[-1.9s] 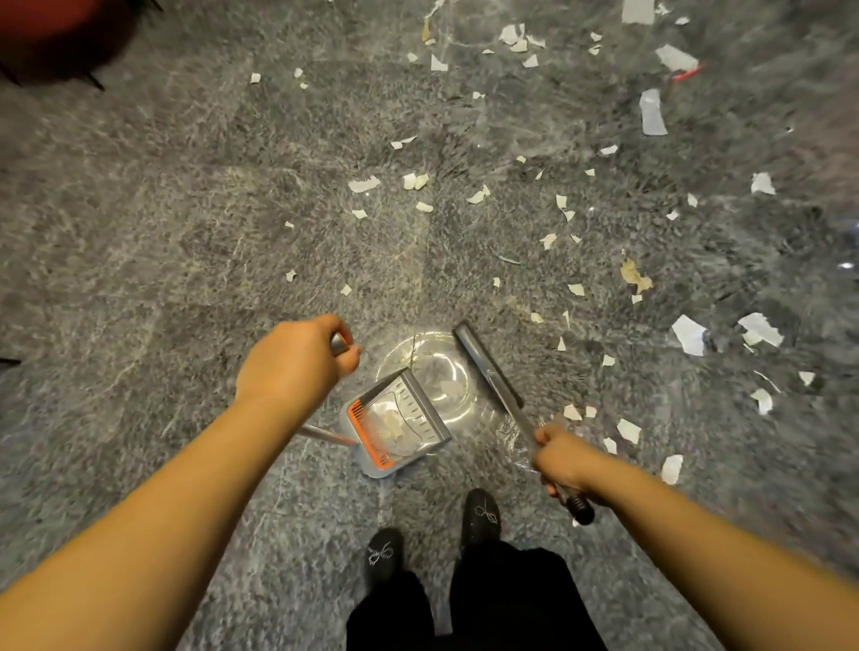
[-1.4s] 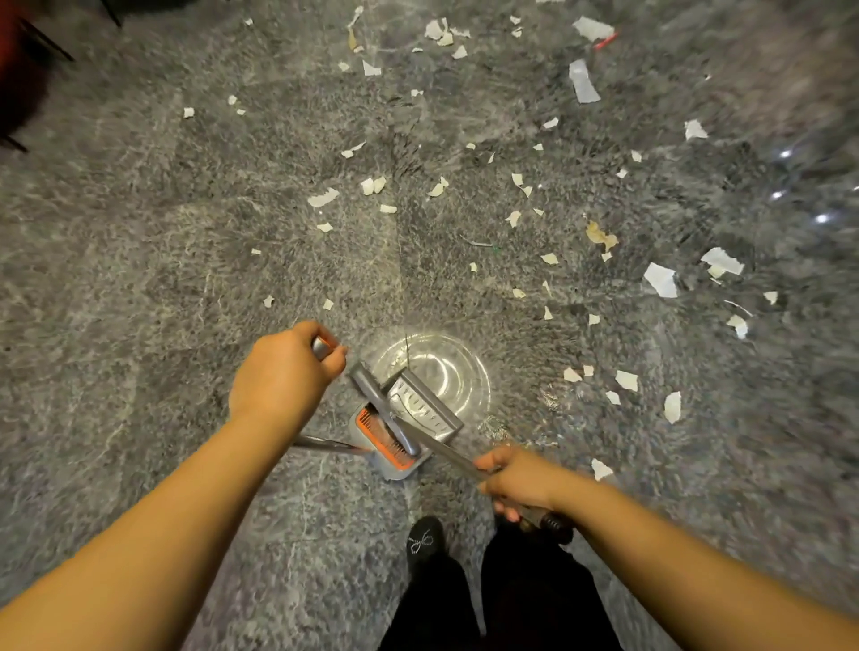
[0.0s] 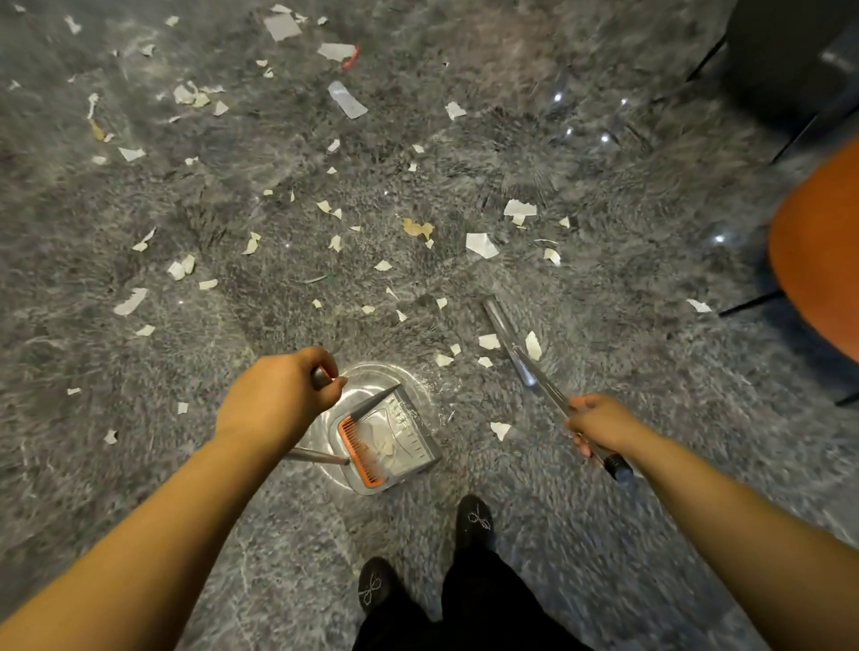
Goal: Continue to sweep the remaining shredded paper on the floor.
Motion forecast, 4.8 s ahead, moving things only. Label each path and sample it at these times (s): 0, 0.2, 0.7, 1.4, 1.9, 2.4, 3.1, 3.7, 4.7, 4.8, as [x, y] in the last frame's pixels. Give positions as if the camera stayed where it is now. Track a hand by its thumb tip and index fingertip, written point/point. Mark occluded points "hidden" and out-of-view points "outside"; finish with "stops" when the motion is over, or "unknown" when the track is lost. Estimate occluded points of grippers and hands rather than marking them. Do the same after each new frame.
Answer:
gray and orange long-handled dustpan: [388, 438] [397, 425] [389, 430] [358, 491] [373, 472] [358, 466] [308, 480] [351, 461] [534, 297] [535, 293]
gray broom with metal handle: [541, 377] [534, 367] [480, 421] [424, 511] [517, 474] [517, 465] [382, 476] [454, 439] [619, 307] [605, 312]
left hand: [343, 380]/[332, 378] [341, 369]/[329, 369] [339, 364]/[329, 363] [316, 409]/[306, 409] [312, 387]/[300, 386] [289, 381]/[276, 382] [263, 403]/[250, 403] [274, 398]/[261, 400] [507, 240]/[499, 238] [510, 233]/[500, 232]
right hand: [573, 427]/[563, 413] [569, 413]/[564, 413] [519, 476]/[509, 464] [463, 568]/[457, 546] [543, 537]/[541, 517] [539, 517]/[536, 512] [426, 510]/[419, 488] [487, 499]/[488, 473] [644, 345]/[635, 339] [628, 347]/[617, 343]

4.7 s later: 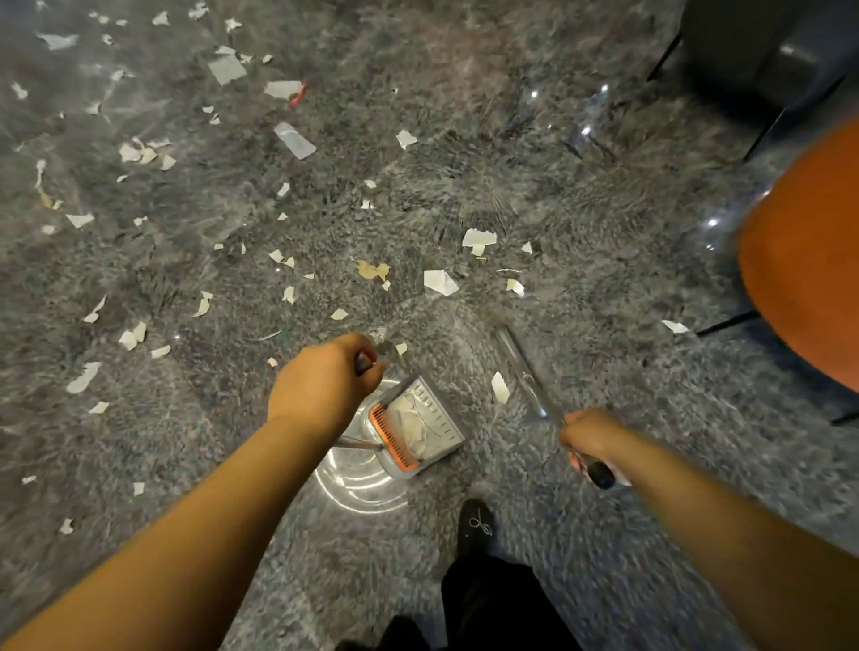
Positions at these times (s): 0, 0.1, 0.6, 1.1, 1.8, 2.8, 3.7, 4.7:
gray and orange long-handled dustpan: [415, 427] [418, 420] [407, 417] [325, 407] [169, 365] [125, 380] [102, 394] [82, 457]
gray broom with metal handle: [541, 396] [527, 402] [459, 420] [430, 364] [340, 309] [220, 388] [234, 365] [187, 432]
left hand: [380, 362]/[372, 359] [384, 353]/[374, 350] [372, 351]/[359, 348] [215, 369]/[200, 374] [94, 298]/[81, 301] [70, 308]/[58, 313] [27, 352]/[5, 357] outside
right hand: [569, 443]/[560, 435] [551, 447]/[542, 438] [506, 457]/[499, 434] [469, 400]/[458, 385] [361, 333]/[361, 332] [243, 418]/[252, 400] [266, 389]/[270, 375] [231, 434]/[227, 429]

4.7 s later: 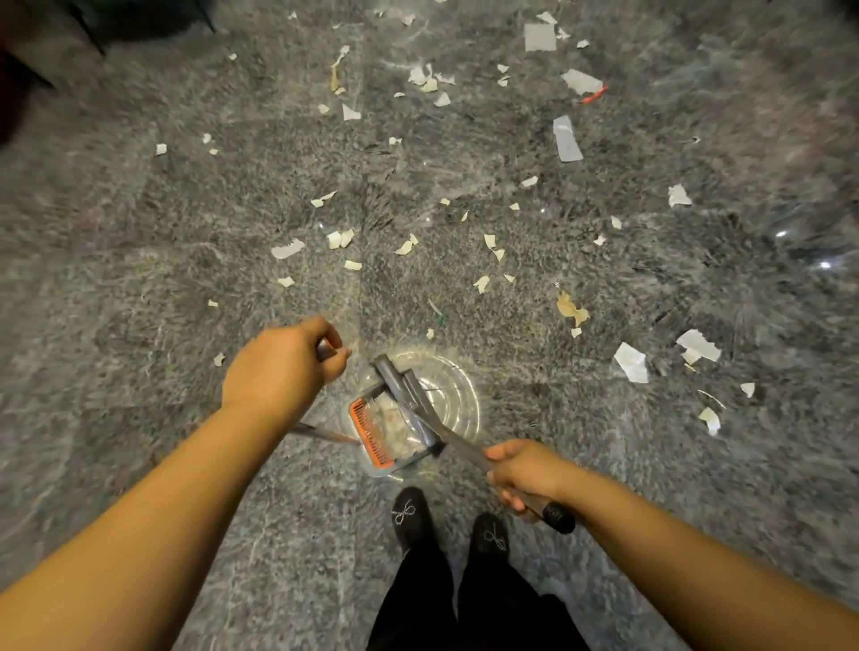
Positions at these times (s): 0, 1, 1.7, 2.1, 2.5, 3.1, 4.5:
gray and orange long-handled dustpan: [391, 428] [201, 365] [186, 327] [151, 345] [110, 377] outside outside
gray broom with metal handle: [448, 438] [410, 287] [333, 285] [251, 346] [207, 357] [125, 354] [179, 280]
small green scrap: [440, 318] hidden [293, 285] [216, 324] [116, 376] outside outside
left hand: [347, 351]/[334, 349] [114, 310]/[94, 314] [118, 260]/[106, 262] [91, 286]/[79, 289] [22, 349]/[4, 353] outside outside
right hand: [495, 477]/[481, 458] [442, 310]/[433, 300] [362, 306]/[357, 303] [284, 357]/[286, 349] [238, 372]/[246, 363] [170, 362]/[163, 351] [220, 268]/[215, 278]

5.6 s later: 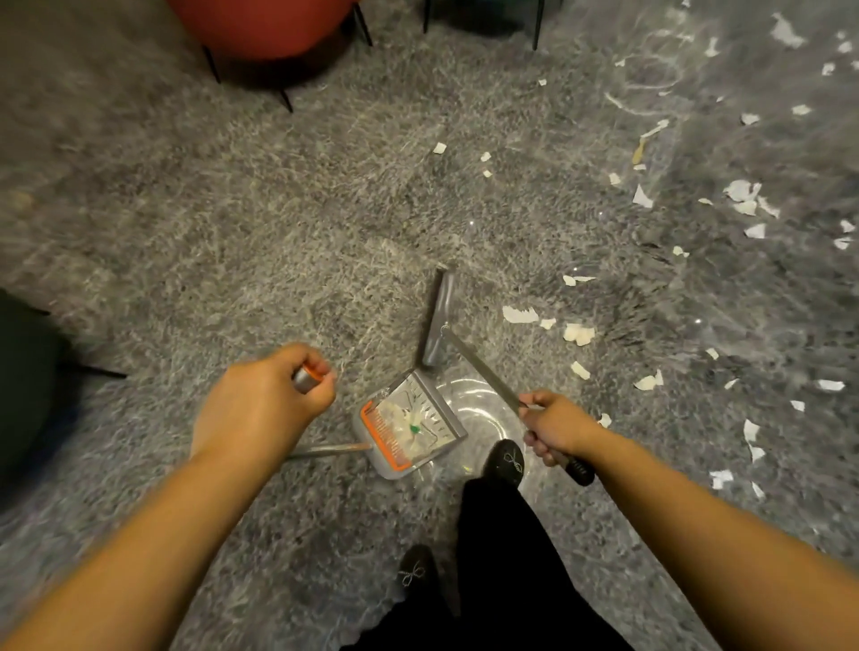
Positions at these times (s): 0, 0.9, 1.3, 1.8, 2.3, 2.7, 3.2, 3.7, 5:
gray and orange long-handled dustpan: [409, 424] [557, 255] [572, 237] [417, 220] [306, 206] [366, 205] [531, 232] [659, 234] [659, 122]
gray broom with metal handle: [483, 370] [654, 309] [667, 292] [499, 242] [424, 273] [467, 286] [626, 318] [755, 340] [695, 265]
small green scrap: [413, 430] [561, 259] [576, 240] [420, 224] [310, 211] [369, 210] [534, 237] [661, 240] [660, 125]
left hand: [335, 380]/[323, 381] [504, 209]/[498, 206] [516, 180]/[509, 177] [363, 154]/[352, 149] [265, 168]/[253, 156] [320, 153]/[311, 148] [494, 173]/[489, 167] [608, 163]/[603, 158] [647, 77]/[649, 64]
right hand: [522, 407]/[516, 400] [692, 350]/[676, 341] [704, 336]/[696, 332] [525, 281]/[522, 278] [446, 296]/[446, 297] [488, 317]/[486, 314] [662, 358]/[645, 350] [775, 384]/[765, 377] [697, 301]/[684, 299]

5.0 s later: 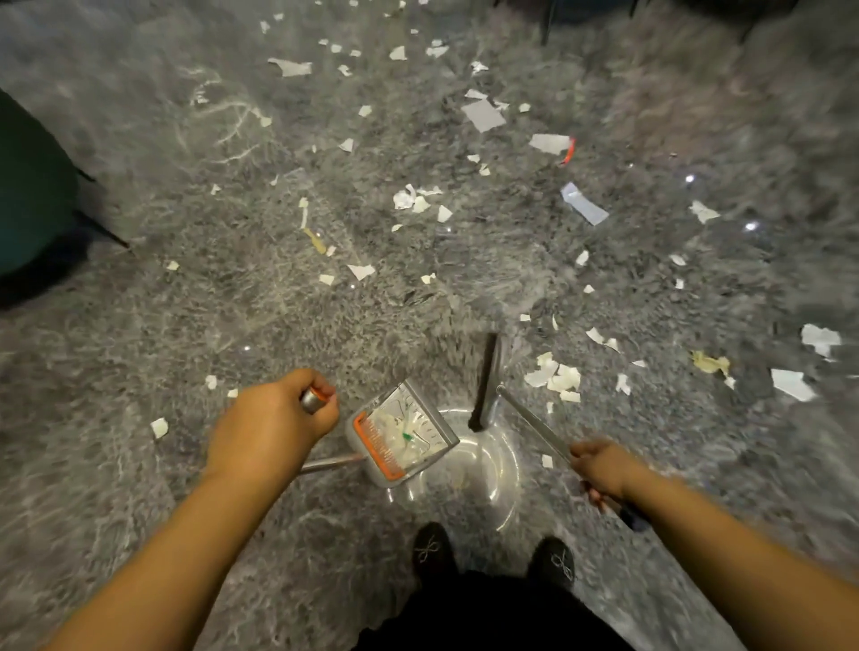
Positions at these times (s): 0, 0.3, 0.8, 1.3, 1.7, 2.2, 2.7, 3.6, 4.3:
gray and orange long-handled dustpan: [401, 434] [501, 421] [615, 434] [637, 423] [636, 415] [610, 399] [586, 416] [532, 440] [468, 395]
gray broom with metal handle: [532, 420] [627, 430] [729, 385] [721, 407] [701, 403] [630, 439] [649, 443] [595, 480] [575, 401]
small green scrap: [407, 436] [507, 427] [622, 436] [645, 426] [644, 417] [620, 404] [583, 427] [525, 450] [462, 408]
left hand: [336, 403]/[326, 402] [429, 371]/[424, 373] [552, 361]/[546, 360] [564, 357]/[560, 356] [566, 324]/[560, 325] [586, 307]/[579, 305] [539, 333]/[536, 330] [504, 363]/[495, 357] [398, 323]/[393, 322]
right hand: [578, 464]/[562, 461] [669, 487]/[655, 482] [773, 463]/[772, 437] [756, 465]/[746, 449] [737, 451]/[730, 451] [678, 486]/[664, 476] [701, 502]/[691, 488] [618, 545]/[609, 535] [619, 456]/[611, 446]

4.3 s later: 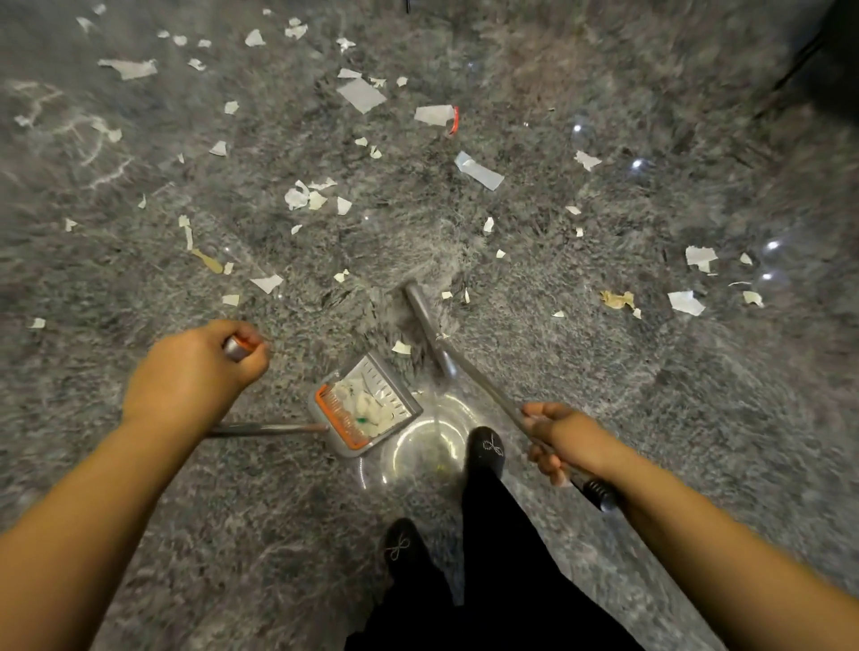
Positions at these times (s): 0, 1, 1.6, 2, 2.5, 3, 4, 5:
gray and orange long-handled dustpan: [365, 404] [350, 280] [325, 314] [413, 273] [585, 240] [661, 214] [650, 196] [748, 137]
gray broom with metal handle: [478, 378] [445, 282] [393, 323] [488, 299] [677, 282] [776, 258] [678, 245] [817, 208]
tan paper scrap: [617, 299] [617, 299] [617, 299] [617, 299] [617, 299] [617, 299] hidden [767, 137]
small green scrap: [361, 420] [348, 293] [329, 325] [408, 286] [579, 251] [655, 224] [652, 204] [739, 145]
left hand: [269, 349]/[261, 350] [289, 243]/[280, 242] [271, 256]/[262, 254] [365, 218]/[359, 214] [561, 180]/[553, 175] [655, 144]/[647, 141] [655, 119]/[646, 118] [742, 68]/[731, 69]
right hand: [526, 422]/[519, 412] [477, 306]/[469, 307] [441, 345]/[428, 336] [524, 342]/[518, 331] [707, 322]/[693, 318] [806, 288]/[789, 296] [709, 284]/[710, 277] [836, 239]/[821, 232]

